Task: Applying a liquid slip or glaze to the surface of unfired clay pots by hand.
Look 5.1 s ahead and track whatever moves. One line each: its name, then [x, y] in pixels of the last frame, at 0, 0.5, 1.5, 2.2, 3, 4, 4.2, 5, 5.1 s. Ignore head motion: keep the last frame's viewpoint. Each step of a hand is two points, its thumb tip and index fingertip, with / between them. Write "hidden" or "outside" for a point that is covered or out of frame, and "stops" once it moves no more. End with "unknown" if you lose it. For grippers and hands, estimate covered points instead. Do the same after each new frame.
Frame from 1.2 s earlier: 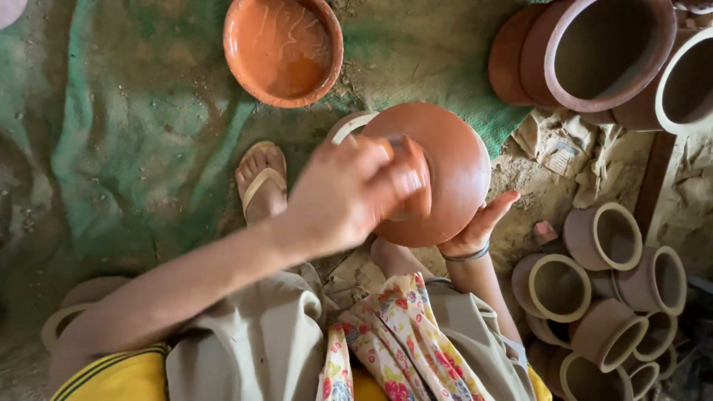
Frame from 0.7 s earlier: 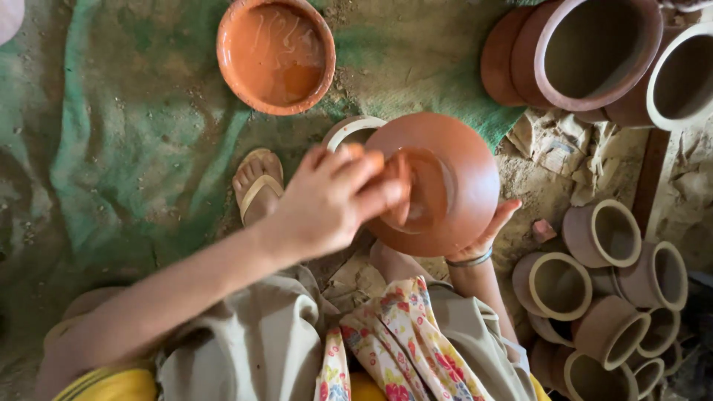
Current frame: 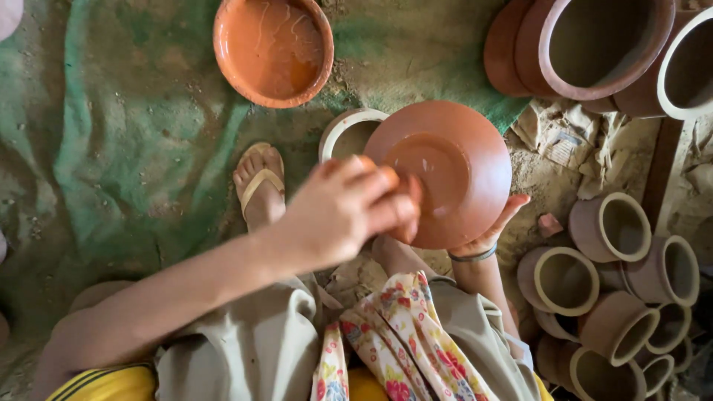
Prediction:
terracotta clay pot: [438, 174] [431, 171] [441, 162] [383, 175] [387, 166] [392, 184] [385, 164] [386, 174] [386, 175]
small slip-soaked rag: [405, 206] [421, 186] [374, 158] [401, 215] [393, 187] [359, 117] [401, 196] [372, 159] [374, 133]
left hand: [385, 219]/[418, 210] [381, 208]/[423, 185] [382, 174]/[395, 153] [386, 227]/[401, 215] [397, 200]/[408, 184] [372, 126]/[387, 117] [407, 206]/[413, 197] [393, 182]/[396, 166] [383, 159]/[386, 141]
right hand: [528, 197]/[480, 154] [522, 202]/[470, 156] [532, 191]/[486, 145] [473, 194]/[392, 190] [485, 157]/[401, 168] [550, 178]/[429, 201] [494, 163]/[412, 185] [481, 160]/[397, 175] [482, 168]/[398, 178]

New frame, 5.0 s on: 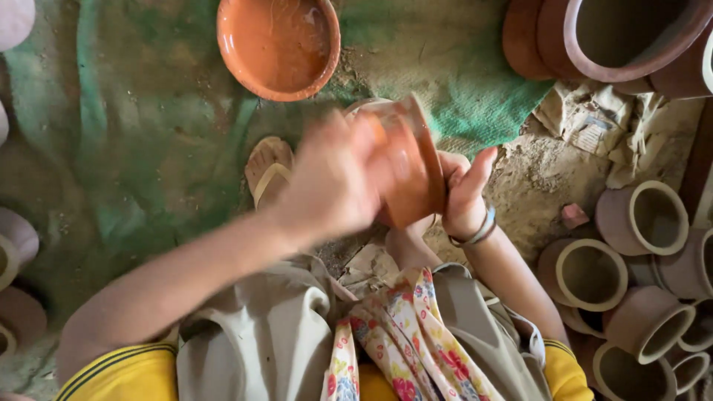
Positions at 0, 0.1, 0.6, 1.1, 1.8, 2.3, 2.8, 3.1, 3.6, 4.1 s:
terracotta clay pot: [399, 163] [398, 164] [386, 172] [396, 161] [398, 188] [408, 155] [402, 153] [397, 174] [396, 157] [428, 200]
small slip-soaked rag: [381, 147] [384, 119] [362, 108] [390, 178] [404, 194] [414, 205] [413, 198] [371, 111] [425, 202] [365, 119]
left hand: [403, 171]/[407, 154] [393, 147]/[396, 128] [382, 121]/[388, 103] [380, 176]/[394, 160] [366, 112]/[376, 117] [411, 205]/[415, 186] [419, 206]/[418, 194] [391, 123]/[400, 112] [426, 216]/[427, 201] [382, 122]/[402, 115]
right hand: [499, 148]/[410, 164] [501, 156]/[412, 167] [500, 164]/[406, 175] [499, 144]/[408, 159] [524, 201]/[420, 172] [521, 138]/[419, 154] [524, 158]/[426, 167] [532, 196]/[427, 189] [537, 158]/[421, 163] [544, 196]/[450, 200]

